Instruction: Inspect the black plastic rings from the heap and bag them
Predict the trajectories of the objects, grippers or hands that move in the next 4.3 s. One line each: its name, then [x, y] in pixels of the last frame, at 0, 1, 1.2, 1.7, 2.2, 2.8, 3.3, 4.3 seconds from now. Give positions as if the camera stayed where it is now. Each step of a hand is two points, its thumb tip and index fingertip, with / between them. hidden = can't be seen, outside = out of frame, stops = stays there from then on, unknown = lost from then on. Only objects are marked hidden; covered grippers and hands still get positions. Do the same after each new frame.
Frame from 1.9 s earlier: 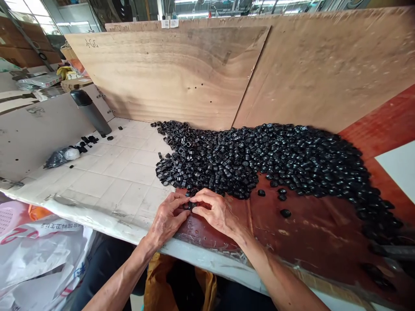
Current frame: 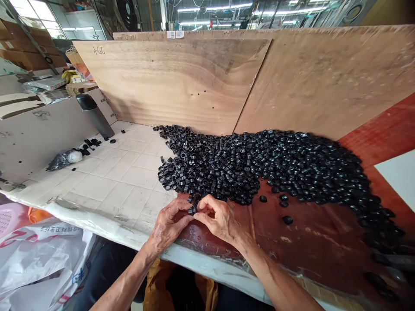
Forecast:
right hand: [197, 213]/[200, 214] [195, 213]/[204, 224] [195, 215]/[196, 215] [197, 212]/[194, 210] [203, 210]/[197, 199] [196, 212]/[196, 211] stops

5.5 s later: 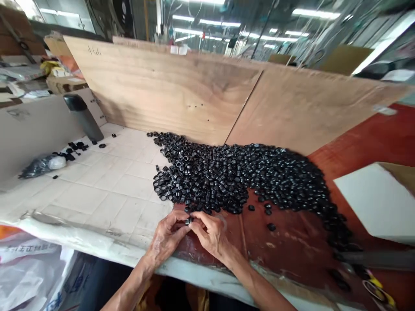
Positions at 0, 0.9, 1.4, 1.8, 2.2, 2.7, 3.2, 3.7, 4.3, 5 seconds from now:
black plastic ring: [189, 220] [190, 227] [191, 226] [190, 226] [195, 254] stops
black plastic ring: hidden hidden hidden hidden hidden [193, 230] [191, 230] [195, 218] stops
left hand: [188, 225]/[188, 219] [190, 229]/[193, 221] [191, 229]/[192, 221] [191, 230]/[192, 221] [192, 236]/[190, 234] [185, 212]/[187, 214] [191, 232]/[196, 229] [195, 223]/[194, 217] stops
right hand: [191, 221]/[188, 220] [196, 227]/[195, 223] [194, 227]/[193, 226] [193, 229]/[192, 225] [202, 221]/[200, 220] [204, 217]/[200, 210] [202, 223]/[198, 216] [201, 221]/[202, 220] [197, 219]/[196, 219] [199, 221]/[196, 214]

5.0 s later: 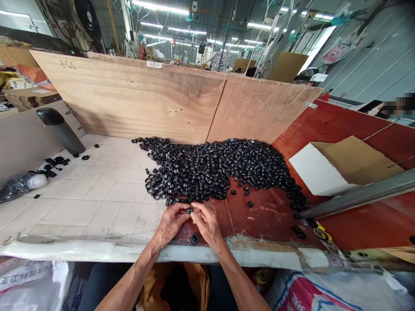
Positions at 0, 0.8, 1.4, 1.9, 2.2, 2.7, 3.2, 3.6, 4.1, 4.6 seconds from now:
black plastic ring: [189, 211] [189, 213] [187, 214] [183, 237] stops
right hand: [192, 212]/[190, 207] [193, 211]/[192, 216] [191, 216]/[189, 217] [198, 206]/[198, 204] [195, 210]/[193, 205] [192, 213]/[194, 209] [191, 212]/[190, 208] [191, 210]/[189, 210] [192, 211]/[192, 216] [192, 214]/[189, 209]

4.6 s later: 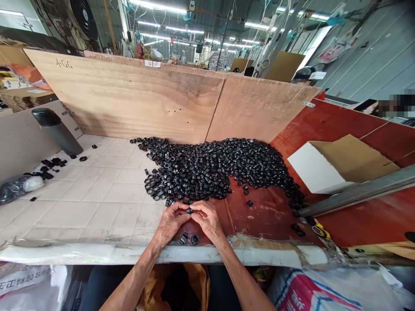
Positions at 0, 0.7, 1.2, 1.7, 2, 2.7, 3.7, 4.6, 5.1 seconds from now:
black plastic ring: [189, 211] [189, 211] [188, 209] [187, 210] [188, 213] [189, 221] [196, 237] stops
left hand: [192, 215]/[189, 211] [192, 215]/[190, 210] [190, 213]/[186, 208] [191, 214]/[186, 210] [191, 216]/[190, 214] [192, 222]/[193, 221] [182, 210]/[185, 204] [185, 213]/[188, 207] [191, 213]/[191, 208]
right hand: [193, 214]/[190, 210] [193, 211]/[190, 205] [194, 209]/[196, 224] [192, 212]/[191, 215] [190, 214]/[189, 213] [191, 217]/[192, 219] [195, 209]/[188, 205] stops

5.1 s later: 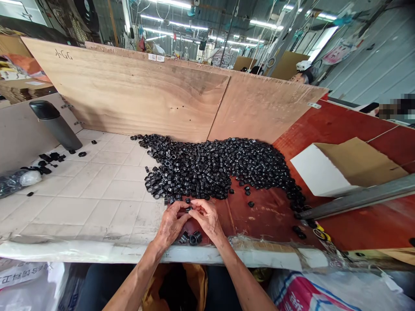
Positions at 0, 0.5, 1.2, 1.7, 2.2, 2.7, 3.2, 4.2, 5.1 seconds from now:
black plastic ring: [186, 210] [189, 210] [188, 211] [194, 228] stops
black plastic ring: hidden hidden hidden [187, 201] [187, 207] [190, 205] [189, 205] [186, 206] [186, 210]
left hand: [191, 213]/[191, 208] [190, 212]/[190, 209] [191, 212]/[190, 210] [183, 207]/[182, 202] [185, 208]/[182, 209] [189, 210]/[184, 210] [191, 211]/[188, 205] [190, 210]/[186, 204] [185, 215]/[189, 210]
right hand: [191, 210]/[190, 204] [193, 207]/[191, 211] [192, 211]/[190, 210] [190, 204]/[187, 199] [190, 210]/[191, 209] [192, 210]/[190, 206] [191, 209]/[188, 205] [191, 208]/[189, 209] [190, 210]/[189, 212]

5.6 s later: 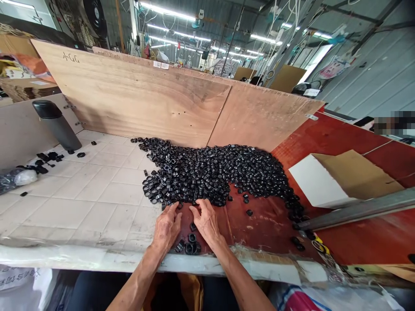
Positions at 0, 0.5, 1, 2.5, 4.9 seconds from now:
left hand: [180, 212]/[180, 204] [178, 213]/[181, 215] [180, 219]/[179, 209] [186, 216]/[186, 212] unknown
right hand: [195, 206]/[194, 204] [191, 210]/[189, 210] [189, 214]/[185, 210] [189, 215]/[185, 210] unknown

